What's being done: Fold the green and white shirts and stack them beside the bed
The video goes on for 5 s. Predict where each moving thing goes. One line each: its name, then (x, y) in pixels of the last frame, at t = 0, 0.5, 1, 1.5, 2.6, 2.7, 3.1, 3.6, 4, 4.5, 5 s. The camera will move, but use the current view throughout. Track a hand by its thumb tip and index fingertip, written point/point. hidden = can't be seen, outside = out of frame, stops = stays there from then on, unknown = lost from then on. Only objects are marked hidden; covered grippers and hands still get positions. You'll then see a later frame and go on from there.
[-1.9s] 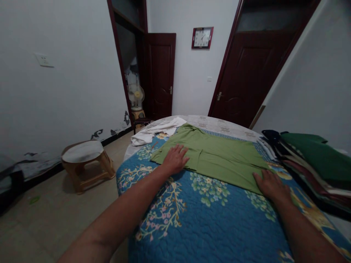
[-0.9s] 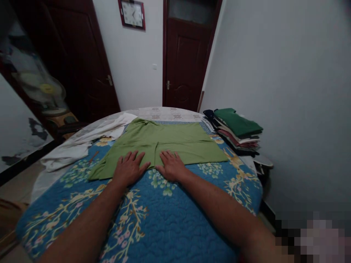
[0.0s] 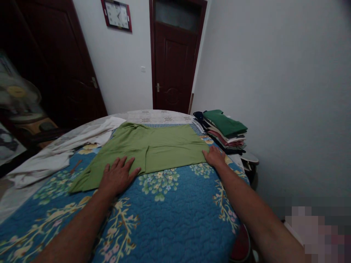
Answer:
left hand: (138, 169)/(133, 159) (138, 170)/(134, 160) (139, 171)/(134, 161) (139, 170)/(134, 160) (114, 167)/(105, 161) (114, 167)/(103, 162) (109, 165)/(97, 163) (111, 164)/(104, 157) (142, 156)/(140, 150) (141, 158)/(139, 150) (142, 158)/(137, 150)
right hand: (205, 150)/(211, 146) (146, 164)/(150, 153) (168, 151)/(172, 144) (196, 145)/(201, 143) (196, 148)/(202, 144) (198, 147)/(203, 144) (198, 146)/(204, 143) (184, 148)/(185, 142) (176, 153)/(177, 146) (176, 139)/(180, 136) (182, 131)/(185, 129)

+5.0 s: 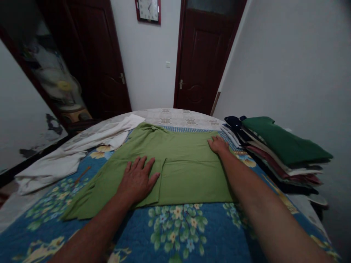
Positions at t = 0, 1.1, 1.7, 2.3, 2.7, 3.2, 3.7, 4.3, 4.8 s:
left hand: (157, 173)/(153, 159) (160, 174)/(148, 160) (158, 174)/(148, 161) (153, 170)/(146, 157) (152, 170)/(147, 158) (135, 160)/(127, 152) (133, 135)/(130, 139) (144, 127)/(143, 129) (145, 159)/(148, 147)
right hand: (209, 139)/(212, 137) (164, 157)/(165, 150) (167, 150)/(168, 143) (183, 174)/(184, 163) (188, 173)/(187, 168) (188, 174)/(185, 165) (188, 174)/(185, 165) (188, 173)/(185, 165) (203, 158)/(199, 153)

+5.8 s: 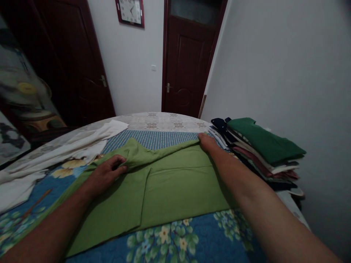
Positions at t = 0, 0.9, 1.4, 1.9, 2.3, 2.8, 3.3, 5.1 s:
light green T-shirt: (157, 177) (160, 183) (160, 186) (160, 186) (162, 185) (161, 187) (161, 195) (161, 193)
left hand: (128, 167)/(125, 165) (119, 182)/(121, 168) (120, 178)/(116, 185) (119, 174)/(119, 172) (125, 166)/(117, 162) (119, 174)/(120, 167) (102, 181)/(94, 186) (93, 166)/(91, 168)
right hand: (202, 141)/(199, 137) (227, 167)/(225, 165) (226, 170)/(225, 169) stops

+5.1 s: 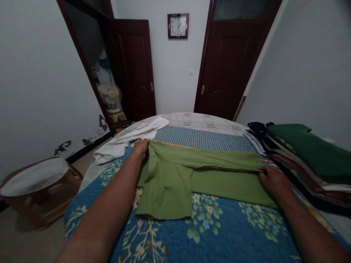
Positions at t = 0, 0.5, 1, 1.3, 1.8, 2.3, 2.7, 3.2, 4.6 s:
left hand: (152, 144)/(152, 144) (153, 146)/(152, 137) stops
right hand: (261, 172)/(259, 171) (263, 171)/(259, 169) (268, 160)/(265, 158) (253, 151)/(257, 149) (255, 153)/(254, 153) (255, 156)/(254, 154) (224, 152)/(221, 148) (181, 156)/(180, 150) (252, 162)/(255, 160)

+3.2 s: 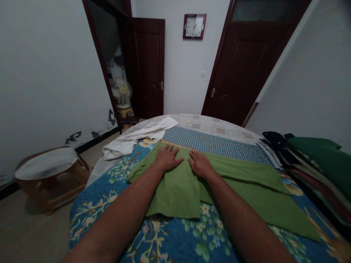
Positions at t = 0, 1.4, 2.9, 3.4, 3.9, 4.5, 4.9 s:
left hand: (184, 159)/(179, 150) (174, 158)/(170, 150) (159, 154)/(161, 150) (164, 156)/(165, 153) (164, 157)/(167, 154) (164, 157)/(168, 156) (156, 168)/(170, 156)
right hand: (189, 160)/(189, 153) (267, 174)/(270, 172) (268, 165)/(269, 166) (209, 205)/(200, 184) (189, 213)/(186, 207) (202, 165)/(203, 165) (204, 163)/(205, 158)

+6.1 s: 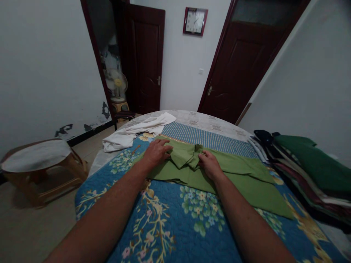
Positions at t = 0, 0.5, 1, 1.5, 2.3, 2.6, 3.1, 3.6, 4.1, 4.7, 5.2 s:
left hand: (167, 155)/(171, 150) (164, 140)/(166, 146) (164, 144)/(165, 139) (163, 158)/(161, 149) (162, 150)/(162, 145) (167, 153)/(169, 144) unknown

